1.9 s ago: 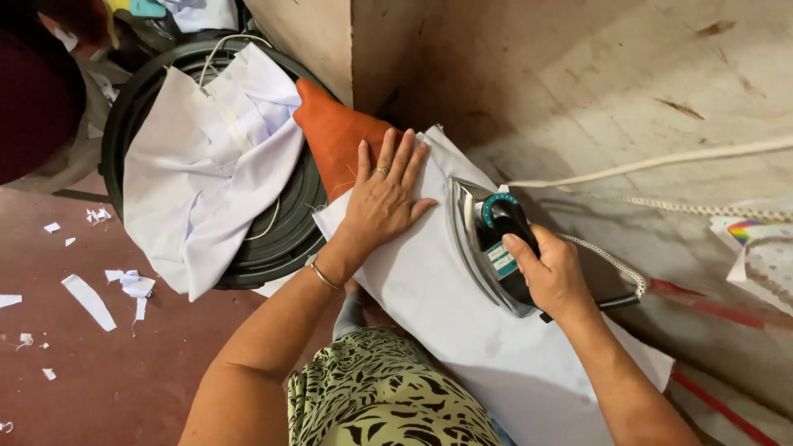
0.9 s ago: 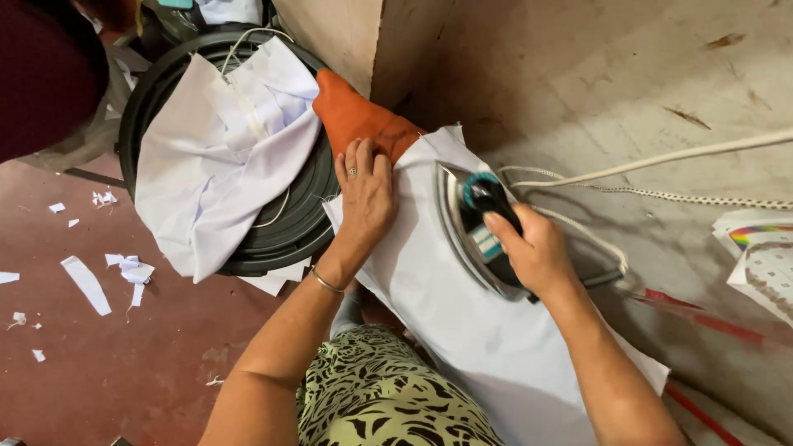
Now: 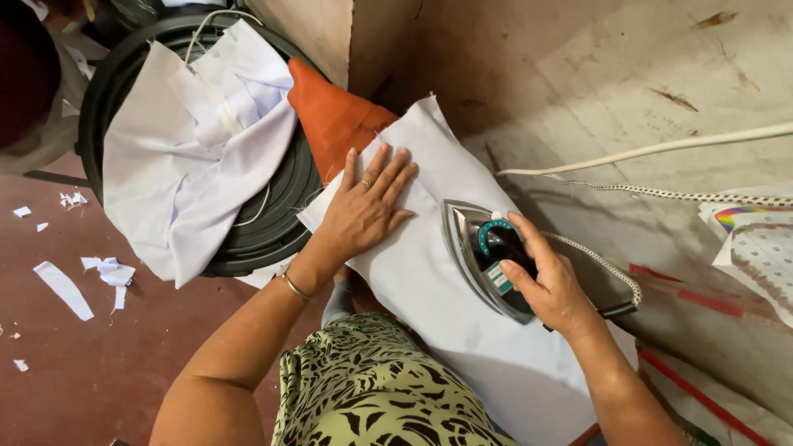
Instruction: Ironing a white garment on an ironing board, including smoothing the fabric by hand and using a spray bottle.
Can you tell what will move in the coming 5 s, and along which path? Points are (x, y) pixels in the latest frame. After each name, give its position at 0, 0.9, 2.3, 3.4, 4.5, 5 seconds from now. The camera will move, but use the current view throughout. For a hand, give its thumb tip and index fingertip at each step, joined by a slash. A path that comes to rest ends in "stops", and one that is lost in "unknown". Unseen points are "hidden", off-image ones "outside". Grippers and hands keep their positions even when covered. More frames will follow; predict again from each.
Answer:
black and silver iron with teal dial: (496, 260) (481, 248) (410, 178) (431, 200) (419, 202) (475, 269)
left hand: (417, 214)/(415, 163) (402, 189)/(393, 135) (359, 166)/(311, 115) (360, 165)/(312, 111) (361, 163)/(355, 118) (401, 180)/(408, 132)
right hand: (506, 264)/(510, 212) (477, 245)/(493, 202) (387, 143)/(410, 116) (416, 176)/(442, 145) (399, 170)/(425, 139) (468, 264)/(493, 229)

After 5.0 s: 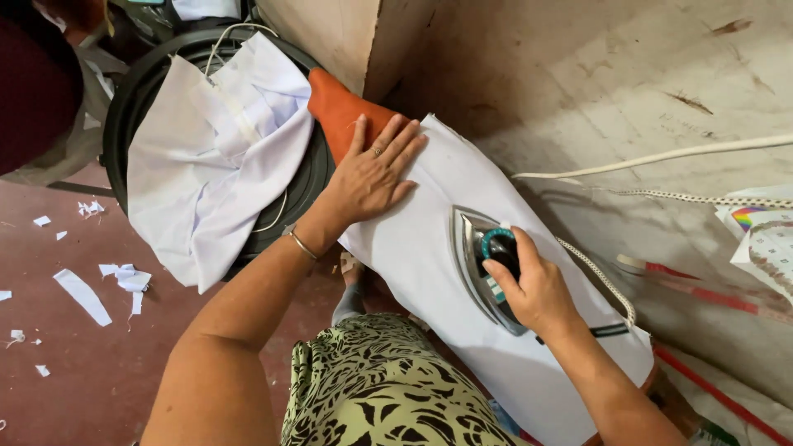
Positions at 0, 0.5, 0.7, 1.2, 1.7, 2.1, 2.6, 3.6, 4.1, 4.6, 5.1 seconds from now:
black and silver iron with teal dial: (493, 269) (425, 205) (413, 183) (543, 333) (539, 371) (473, 318) (435, 272) (420, 224) (438, 256) (421, 225) (409, 193)
left hand: (419, 184)/(426, 137) (216, 202)/(215, 175) (303, 205)/(304, 185) (466, 247)/(469, 240) (511, 195)/(536, 184) (389, 193)/(381, 156) (384, 187)/(377, 146) (375, 181)/(366, 140) (364, 170)/(344, 135) stops
right hand: (487, 264)/(510, 230) (409, 165)/(432, 133) (392, 147)/(417, 118) (539, 322)/(557, 289) (544, 373)/(555, 330) (455, 331)/(475, 287) (422, 263)/(455, 229) (410, 200)/(444, 172) (428, 238)/(460, 210) (408, 196)/(444, 169) (398, 157)/(434, 132)

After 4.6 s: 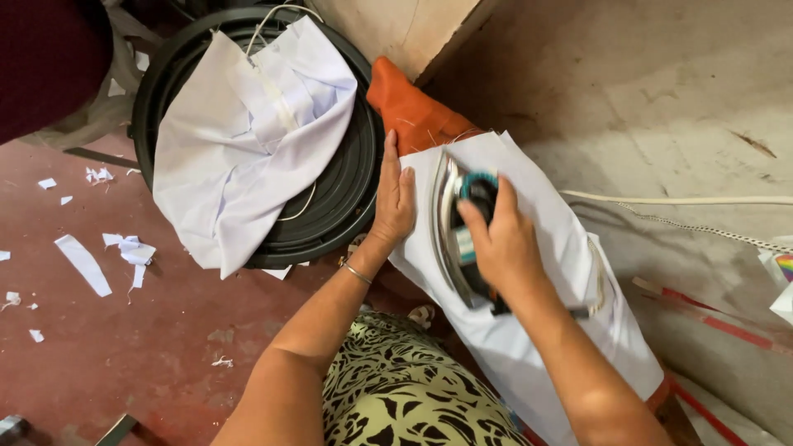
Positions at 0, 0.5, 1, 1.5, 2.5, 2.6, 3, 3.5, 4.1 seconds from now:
black and silver iron with teal dial: (471, 232) (462, 198) (470, 233) (479, 272) (478, 267) (470, 234) (455, 224) (546, 360) (545, 348)
long white garment with darts: (520, 275) (520, 275) (520, 275) (520, 275) (520, 275) (520, 275) (520, 275) (495, 282) (488, 274)
left hand: (408, 170)/(393, 133) (410, 167)/(396, 130) (409, 167)/(394, 130) (405, 171)/(389, 135) (401, 166)/(389, 136) (403, 163)/(392, 134) (391, 166)/(386, 143) (384, 234)/(380, 226) (342, 257)/(338, 254)
right hand: (465, 202)/(498, 178) (459, 162)/(493, 139) (468, 208)/(502, 182) (474, 251)/(508, 220) (474, 246)/(507, 213) (467, 204)/(500, 176) (443, 187)/(482, 157) (542, 342)/(564, 305) (539, 331)/(562, 295)

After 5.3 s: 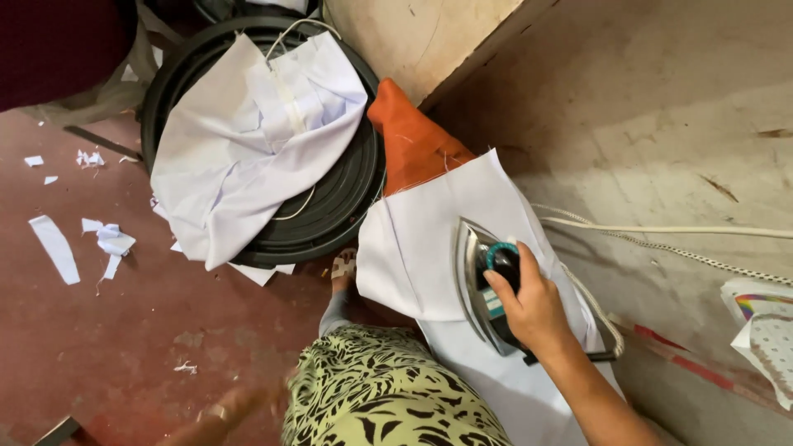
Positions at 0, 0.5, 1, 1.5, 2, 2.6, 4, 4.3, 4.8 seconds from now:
black and silver iron with teal dial: (493, 287) (468, 242) (476, 254) (494, 299) (469, 251) outside (513, 332) (571, 416) (533, 384)
long white garment with darts: (477, 291) (477, 291) (477, 291) (486, 304) (492, 315) (484, 288) (491, 299) stops
left hand: (252, 377)/(298, 349) (325, 345)/(316, 373) (336, 278)/(331, 277) (401, 207)/(391, 180) (413, 183)/(408, 168) (422, 112)/(423, 89) (458, 303)/(472, 285) (511, 313)/(520, 270) (371, 201)/(355, 160)
right hand: (492, 269)/(518, 238) (461, 209)/(489, 184) (468, 224)/(497, 198) (489, 270)/(517, 245) (460, 215)/(491, 192) (586, 438)/(597, 405) (522, 302)/(548, 288) (594, 389)/(612, 385) (538, 360)/(551, 335)

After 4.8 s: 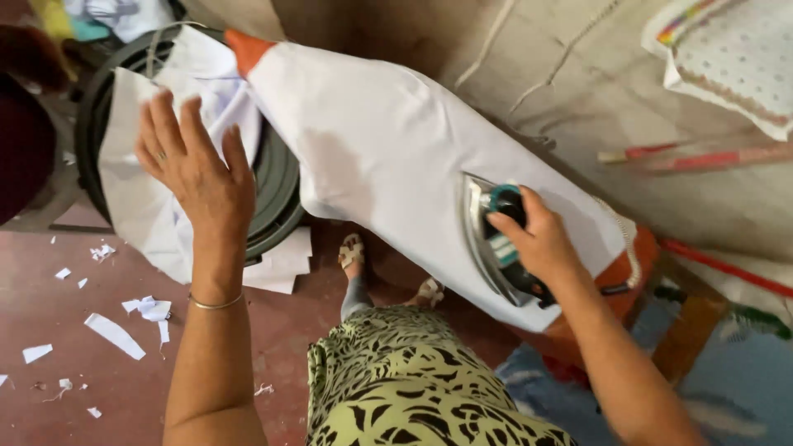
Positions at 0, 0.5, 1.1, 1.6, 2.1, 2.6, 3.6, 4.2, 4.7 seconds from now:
black and silver iron with teal dial: (503, 242) (381, 202) (493, 207) (480, 182) (445, 146) (522, 249) (411, 137) (359, 97) (365, 95)
left hand: (238, 131)/(204, 101) (298, 249)/(278, 228) (428, 147)/(410, 103) (405, 148)/(388, 106) (404, 145)/(387, 105) (410, 163)/(382, 122) (352, 146)/(321, 113) (350, 148)/(317, 115) (349, 149)/(317, 118)
right hand: (492, 214)/(505, 190) (351, 181)/(373, 149) (477, 171)/(500, 149) (457, 143)/(481, 123) (422, 100)/(447, 81) (504, 224)/(525, 193) (384, 116)/(399, 82) (313, 56)/(337, 35) (317, 60)/(335, 38)

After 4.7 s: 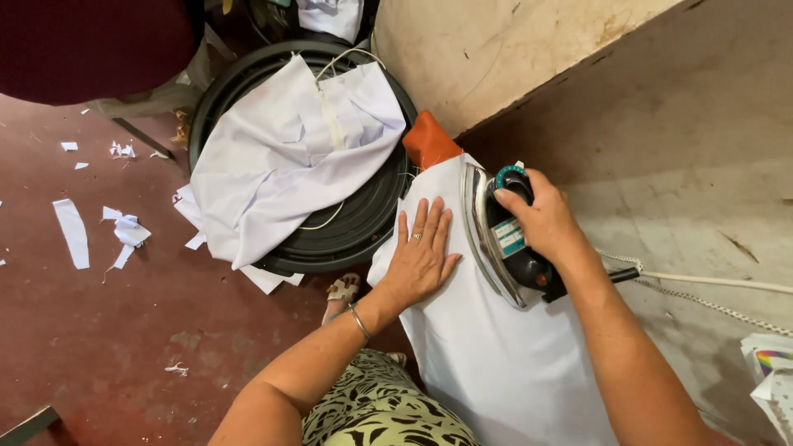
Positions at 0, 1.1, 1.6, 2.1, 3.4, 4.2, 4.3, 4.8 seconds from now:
black and silver iron with teal dial: (511, 233) (505, 227) (519, 277) (576, 438) outside (528, 284) (523, 273) (497, 201)
left hand: (461, 256)/(449, 213) (464, 257)/(451, 212) (465, 260)/(455, 216) (508, 346)/(525, 307) (492, 341)/(505, 307) (320, 283)/(309, 278) (309, 299)/(299, 300) (288, 317)/(284, 318)
right hand: (497, 188)/(512, 174) (489, 175)/(507, 164) (512, 231)/(534, 215) (579, 425)/(595, 399) outside/(594, 429) (520, 245)/(542, 228) (513, 233)/(535, 217) (481, 151)/(500, 142)

